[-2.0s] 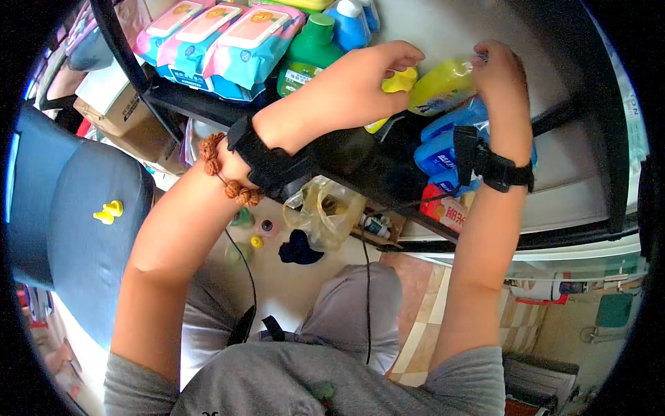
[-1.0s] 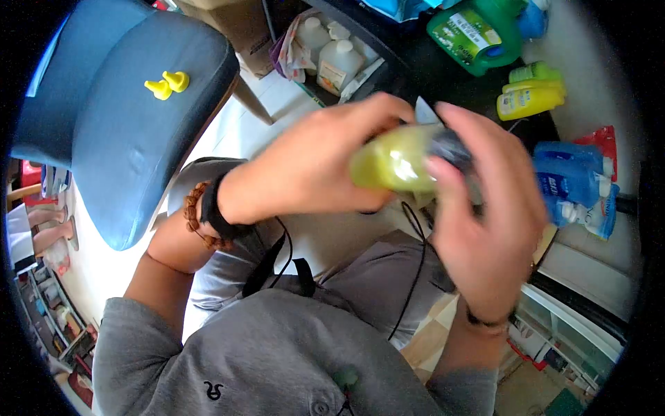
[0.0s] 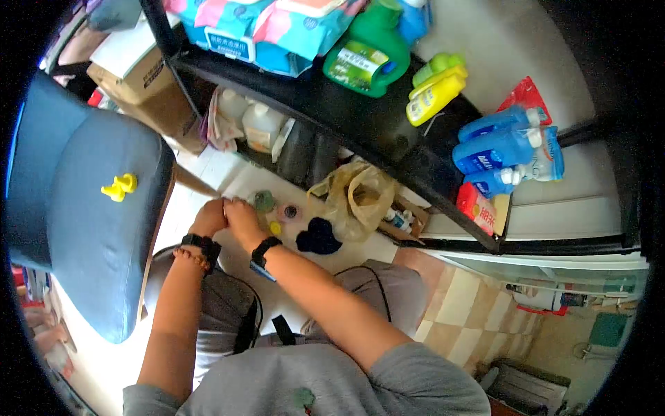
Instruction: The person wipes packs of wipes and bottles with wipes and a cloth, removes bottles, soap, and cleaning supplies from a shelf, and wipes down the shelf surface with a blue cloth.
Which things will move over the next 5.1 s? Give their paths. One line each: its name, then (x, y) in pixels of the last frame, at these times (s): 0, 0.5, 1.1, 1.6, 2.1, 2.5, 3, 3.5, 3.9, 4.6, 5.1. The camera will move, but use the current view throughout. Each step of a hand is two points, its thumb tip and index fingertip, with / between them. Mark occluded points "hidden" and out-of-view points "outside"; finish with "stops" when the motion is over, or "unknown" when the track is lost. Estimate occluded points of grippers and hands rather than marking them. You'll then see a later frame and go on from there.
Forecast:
small thin black clip: (429, 127) (429, 127) (429, 127) (367, 233) (308, 255) (304, 260) stops
small yellow bottle: (434, 99) (434, 99) (434, 99) (434, 99) (434, 99) (434, 99) (435, 97) (426, 103) (324, 103) (275, 218) hidden
small yellow bottle: (432, 83) (432, 83) (432, 83) (432, 83) (432, 83) (432, 83) (434, 85) (435, 87) (437, 89) (318, 213) (293, 246)
left hand: (230, 220)/(226, 206) (270, 221)/(280, 192) (383, 188)/(395, 167) (303, 173)/(314, 150) (303, 229)/(315, 213) (303, 250)/(315, 237) (429, 105)/(441, 72) (436, 117)/(447, 80) (339, 133)/(328, 70) (280, 237)/(274, 210) (274, 260)/(281, 243)
right hand: (232, 211)/(229, 207) (281, 186)/(287, 187) (418, 149)/(433, 162) (358, 238)/(371, 234) (303, 242)/(307, 229) (296, 255)/(299, 252) (450, 93)/(473, 92) (435, 103)/(447, 84) (441, 81)/(463, 71) (320, 226)/(328, 198) (295, 246)/(292, 240)

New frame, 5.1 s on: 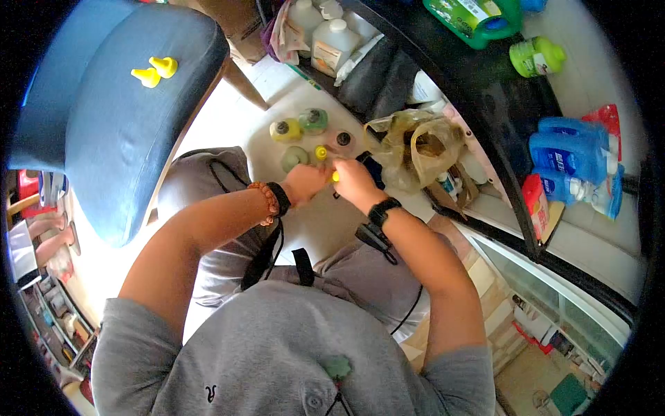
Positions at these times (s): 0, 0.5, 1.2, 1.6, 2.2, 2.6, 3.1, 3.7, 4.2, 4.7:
squat lime green bottle: (536, 57) (536, 57) (534, 58) (537, 60) (402, 186) (343, 217) (345, 213) (349, 208) stops
large blue detergent bottle: (572, 156) (572, 156) (572, 156) (572, 156) (572, 156) (572, 156) (572, 156) (572, 156) (572, 146) (569, 88)
large blue detergent bottle: (574, 129) (574, 129) (574, 129) (574, 129) (574, 129) (574, 129) (574, 129) (574, 129) (586, 141) (601, 157)
left hand: (312, 186)/(324, 171) (304, 182)/(308, 176) (424, 174)/(426, 149) (466, 26)/outside (391, 210)/(435, 153) (333, 224)/(344, 200) (320, 217)/(329, 201) (516, 187)/(557, 131) (569, 150)/(592, 117) (604, 146)/(595, 87)
right hand: (339, 177)/(337, 170) (324, 170)/(324, 166) (550, 43)/(578, 49) (535, 50)/(573, 47) (392, 203)/(434, 129) (338, 210)/(354, 197) (330, 188)/(343, 191) (605, 182)/(625, 179) (584, 161)/(600, 154) unknown

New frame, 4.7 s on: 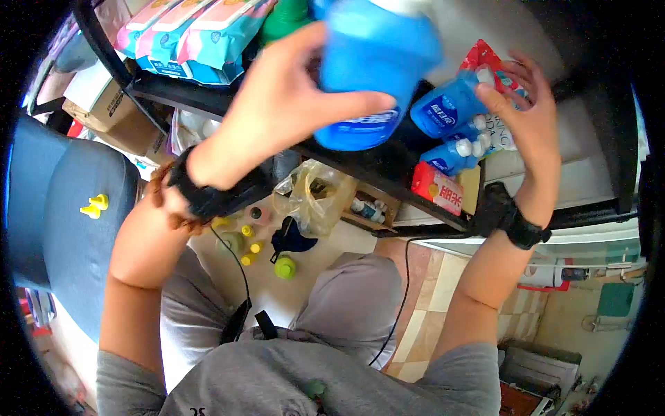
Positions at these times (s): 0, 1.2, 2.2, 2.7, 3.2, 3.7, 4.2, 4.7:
large blue detergent bottle: (372, 73) (286, 310) (274, 290) (268, 286) stops
large blue detergent bottle: (450, 105) (325, 258) (313, 265) stops
red wrapped soap bar: (439, 188) (439, 188) (439, 188) (439, 188) (429, 176) (383, 161) (334, 242) (325, 243)
left hand: (389, 105)/(365, 56) (273, 315)/(285, 294) (265, 287)/(275, 279) (320, 272)/(339, 250) (413, 199)/(409, 160) (348, 176)/(359, 147) (276, 238)/(280, 224) (275, 251)/(281, 237)
right hand: (471, 91)/(501, 56) (337, 267)/(333, 241) (300, 269)/(300, 262) (451, 188)/(468, 181) (430, 188)/(449, 185) (388, 196)/(412, 161) (346, 242)/(345, 221) (314, 231)/(318, 225)

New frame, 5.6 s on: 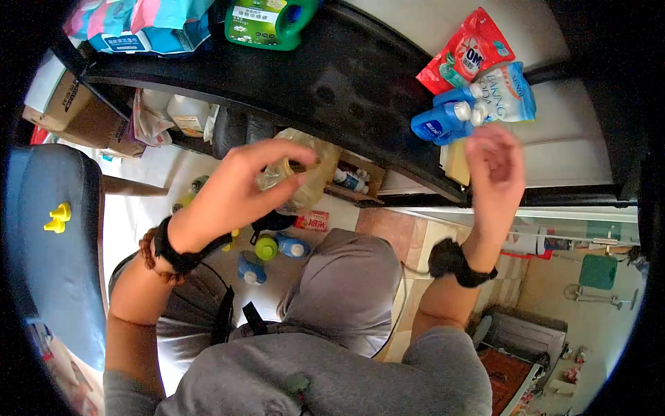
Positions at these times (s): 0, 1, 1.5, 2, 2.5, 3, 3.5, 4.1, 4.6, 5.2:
small blue bottle with white cap: (441, 120) (431, 109) (374, 107) (264, 204) (211, 259) hidden hidden hidden hidden (221, 261)
small blue bottle with white cap: (461, 125) (446, 123) (418, 104) (383, 102) (220, 238) (196, 251) (203, 251) (209, 250) stops
pair of small blue bottles: (457, 97) (457, 97) (457, 97) (457, 97) (457, 97) (457, 97) (457, 97) (457, 97) (459, 110) (457, 106)
left hand: (296, 182)/(309, 158) (435, 122)/(439, 93) (386, 120)/(399, 73) (269, 200)/(333, 112) (213, 268)/(206, 249) (242, 262)/(245, 253) (235, 259)/(237, 248) (242, 265)/(254, 254) (368, 149)/(382, 127) (356, 139)/(374, 117)
right hand: (464, 145)/(484, 127) (443, 131)/(468, 107) (412, 120)/(438, 84) (327, 139)/(375, 74) (227, 245)/(215, 229) (203, 255)/(194, 245) (195, 253)/(197, 254) (216, 248)/(209, 232) (467, 115)/(489, 94) (460, 117)/(472, 74)

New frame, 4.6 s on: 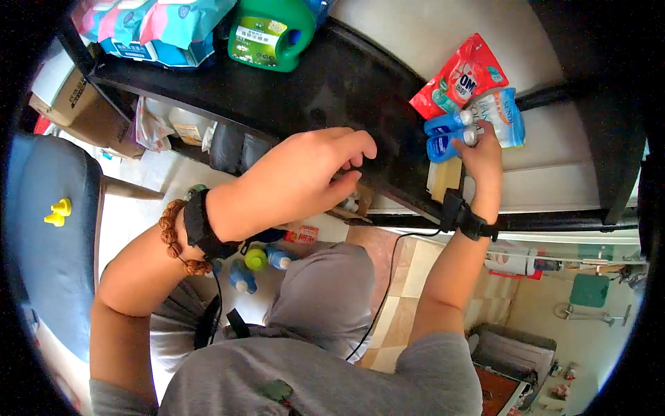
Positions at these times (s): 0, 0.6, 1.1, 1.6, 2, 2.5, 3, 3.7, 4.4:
pair of small blue bottles: (449, 135) (446, 131) (463, 138) (242, 233) (234, 226) stops
blue and white baking soda pouch: (501, 118) (501, 118) (501, 118) (501, 118) (501, 118) (501, 118) (501, 118) (526, 120) (412, 255)
left hand: (353, 175)/(367, 155) (343, 165)/(360, 146) (296, 171)/(309, 139) (223, 227)/(228, 215) (205, 196)/(207, 186) (215, 210)/(219, 195) (299, 185)/(322, 159) (318, 178)/(343, 148) (326, 190)/(342, 167)
right hand: (457, 140)/(479, 120) (449, 142)/(463, 101) (464, 156)/(484, 106) (246, 241)/(239, 214) (237, 236)/(233, 211) (240, 230)/(236, 211) (491, 119)/(510, 115) (567, 139)/(568, 141) (432, 275)/(433, 274)

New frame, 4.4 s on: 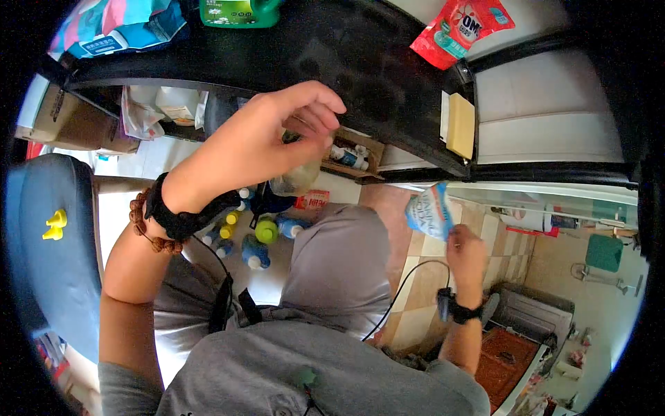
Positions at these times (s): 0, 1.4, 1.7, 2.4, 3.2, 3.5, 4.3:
blue and white baking soda pouch: (430, 212) (391, 221) stops
red OMO detergent pouch: (461, 29) (464, 25) (509, 69) (430, 231) (405, 226) stops
pale yellow soap bar: (460, 126) (460, 126) (460, 126) (460, 126) (460, 126) (460, 113) (456, 103)
left hand: (324, 141)/(339, 113) (236, 160)/(248, 116) (258, 154)/(272, 117) (317, 150)/(333, 126) (335, 168)/(351, 147) (290, 196)/(303, 172) (250, 204)/(253, 166)
right hand: (453, 233)/(454, 232) (445, 16)/(477, 25) (509, 68)/(533, 63) (421, 240)/(429, 230) (472, 228)/(474, 222) (446, 112)/(471, 122) (435, 110)/(477, 83)

